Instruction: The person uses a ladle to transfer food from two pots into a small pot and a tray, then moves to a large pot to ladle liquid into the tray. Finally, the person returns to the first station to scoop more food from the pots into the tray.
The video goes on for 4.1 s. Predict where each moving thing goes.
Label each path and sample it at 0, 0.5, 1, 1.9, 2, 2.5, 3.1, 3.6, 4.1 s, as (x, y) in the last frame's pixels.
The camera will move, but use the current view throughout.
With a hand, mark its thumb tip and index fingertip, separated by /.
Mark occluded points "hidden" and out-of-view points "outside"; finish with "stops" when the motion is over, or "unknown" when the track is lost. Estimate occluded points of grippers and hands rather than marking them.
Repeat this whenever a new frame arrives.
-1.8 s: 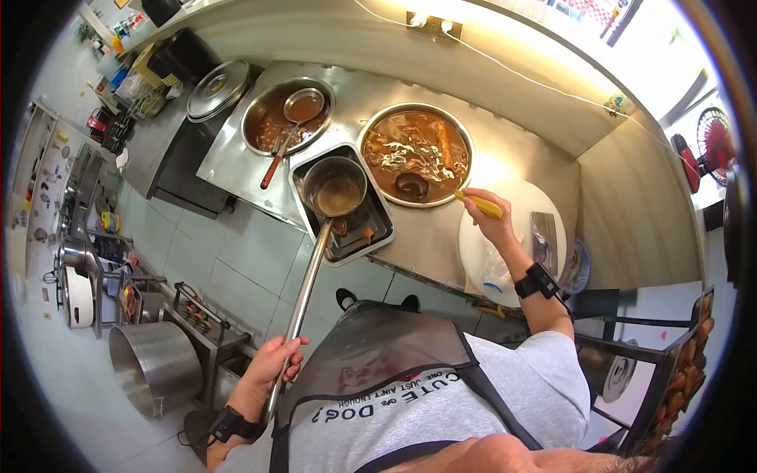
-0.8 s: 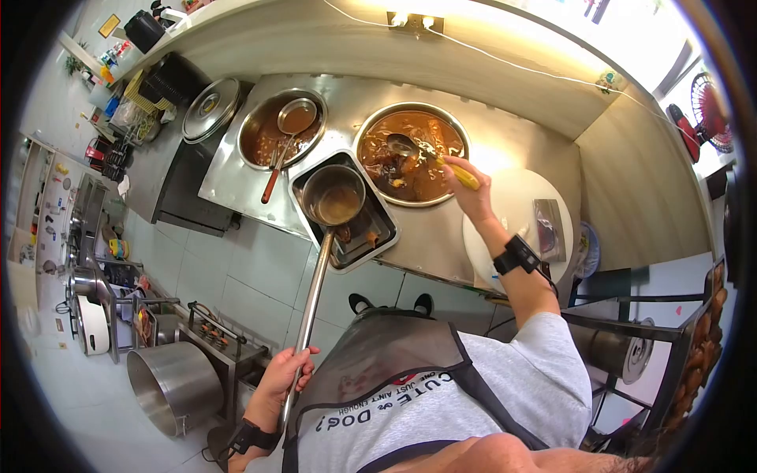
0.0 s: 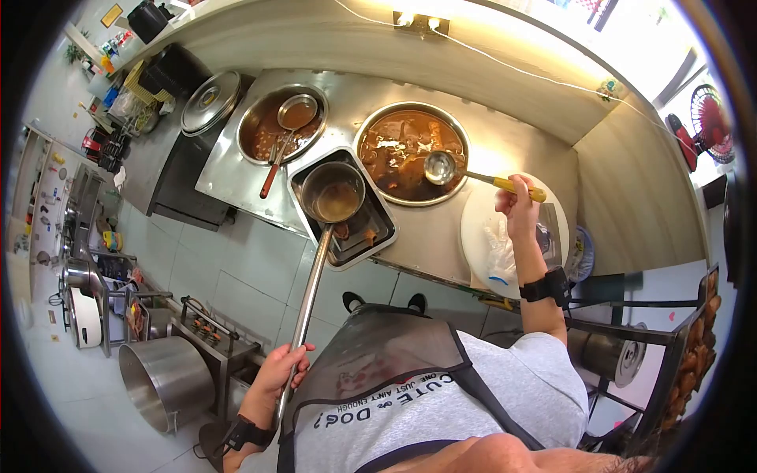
yellow-handled steel ladle: (471, 175) (479, 196) (477, 191) (477, 159) (476, 156) (458, 142) (401, 169) (428, 168) (435, 188)
right hand: (516, 177)/(512, 177) (523, 204)/(511, 202) (512, 201)/(505, 197) (505, 161)/(500, 161) (503, 156)/(499, 156) (490, 145)/(484, 144) (440, 177)/(431, 172) (466, 183)/(456, 175) (466, 185)/(458, 183)

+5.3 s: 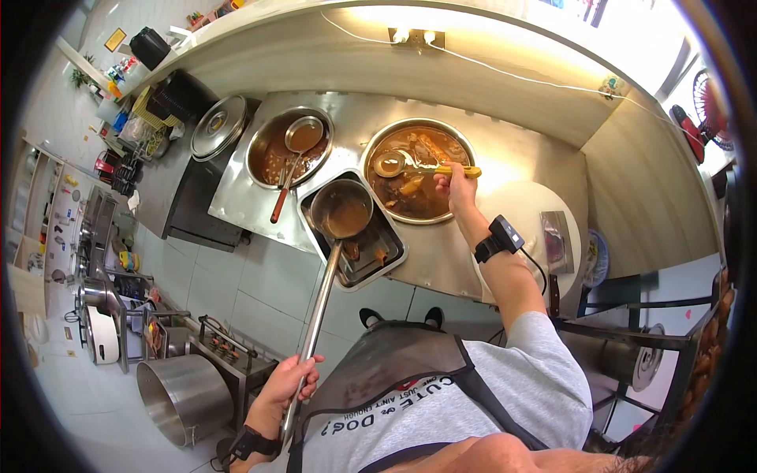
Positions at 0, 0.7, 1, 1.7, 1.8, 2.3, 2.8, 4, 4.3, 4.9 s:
yellow-handled steel ladle: (423, 168) (433, 151) (442, 147) (471, 164) (476, 168) (478, 183) (403, 188) (458, 180) (422, 198) (480, 190)
right hand: (453, 163)/(446, 164) (459, 147)/(453, 147) (467, 146)/(462, 147) (497, 166)/(492, 167) (502, 172)/(496, 173) (512, 186)/(506, 185) (446, 197)/(438, 190) (470, 205)/(468, 190) (439, 215)/(435, 202) (511, 193)/(506, 192)

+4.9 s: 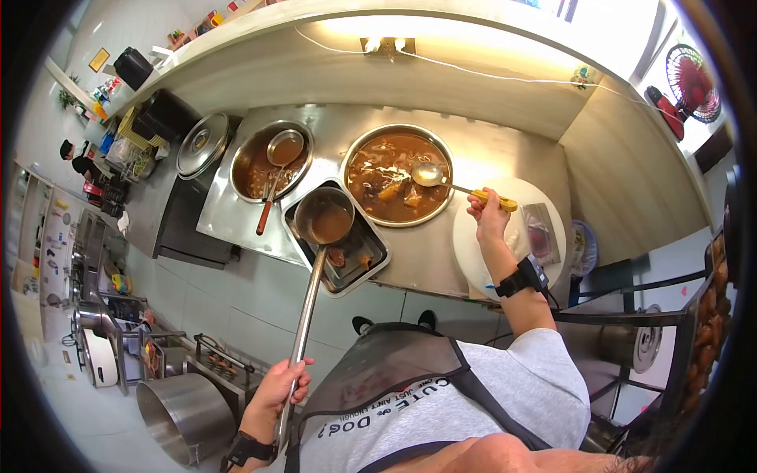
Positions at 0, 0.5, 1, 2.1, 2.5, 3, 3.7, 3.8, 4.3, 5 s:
yellow-handled steel ladle: (458, 188) (461, 175) (452, 160) (403, 152) (393, 167) (396, 176) (360, 224) (366, 222) (406, 214) (450, 205)
right hand: (488, 189)/(484, 188) (489, 175)/(484, 176) (478, 155)/(474, 158) (427, 143)/(423, 145) (422, 160)/(416, 160) (433, 167)/(425, 167) (394, 260)/(379, 246) (398, 259)/(388, 241) (427, 241)/(421, 222) (470, 231)/(462, 218)

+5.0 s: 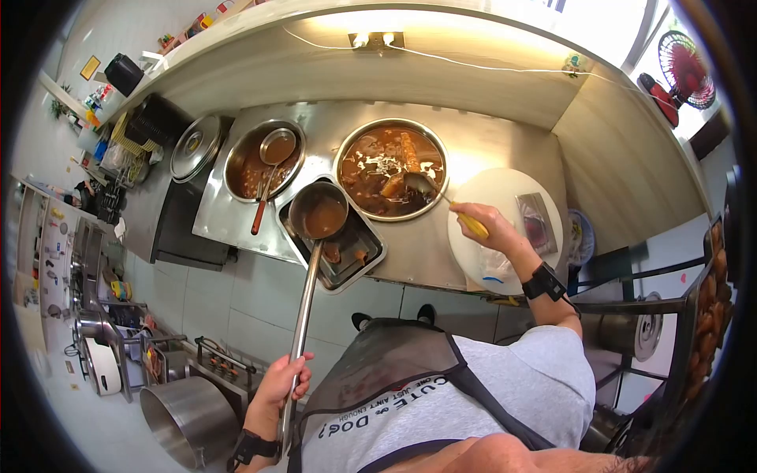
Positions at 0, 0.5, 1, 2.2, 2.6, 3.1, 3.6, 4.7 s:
yellow-handled steel ladle: (442, 197) (459, 191) (458, 177) (428, 145) (409, 143) (388, 153) (390, 174) (378, 199)
right hand: (463, 223)/(455, 210) (493, 196)/(487, 194) (488, 178)/(483, 178) (454, 137)/(450, 141) (431, 135)/(427, 138) (411, 144)/(407, 145) (424, 163)/(418, 163) (408, 237)/(400, 217)

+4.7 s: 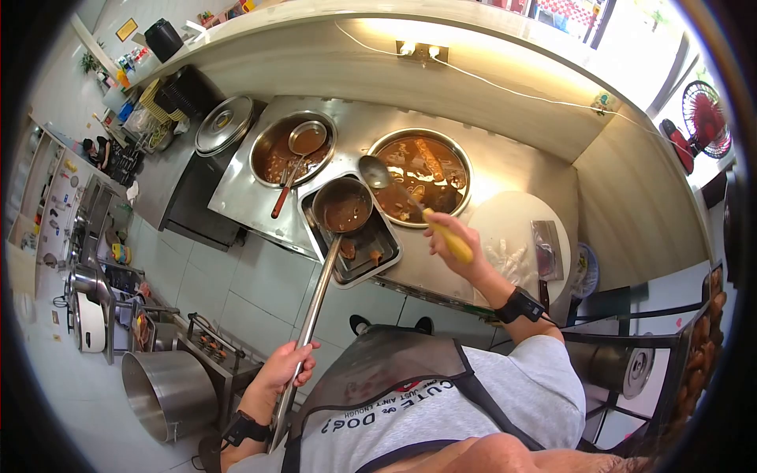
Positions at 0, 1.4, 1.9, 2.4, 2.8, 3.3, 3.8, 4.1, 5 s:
yellow-handled steel ladle: (410, 200) (434, 169) (456, 171) (473, 181) (455, 173) (450, 165) (442, 155) (432, 152) (411, 173)
right hand: (433, 241)/(429, 220) (447, 190)/(443, 178) (469, 194)/(466, 181) (500, 182)/(495, 181) (480, 170)/(475, 170) (474, 161)/(470, 162) (462, 149)/(458, 153) (455, 145)/(449, 149) (437, 169)/(433, 168)

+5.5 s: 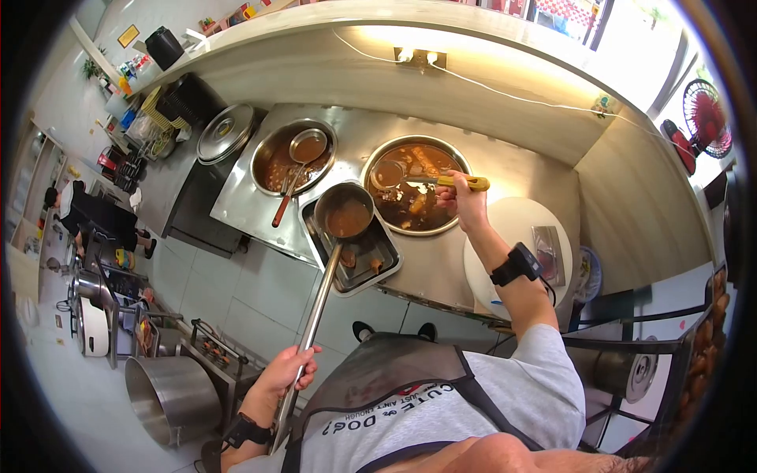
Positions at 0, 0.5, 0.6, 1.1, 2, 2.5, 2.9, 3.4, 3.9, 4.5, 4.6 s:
yellow-handled steel ladle: (421, 179) (384, 210) (385, 222) (422, 206) (478, 189) (474, 178) (465, 169) (445, 161) (419, 173) (417, 193) (441, 190)
right hand: (455, 175)/(448, 173) (412, 245)/(404, 226) (412, 253)/(403, 236) (442, 216)/(436, 207) (504, 190)/(501, 191) (496, 176)/(494, 178) (486, 164)/(484, 167) (470, 159)/(467, 160) (459, 170)/(451, 168) (451, 211)/(445, 200) (474, 195)/(468, 190)

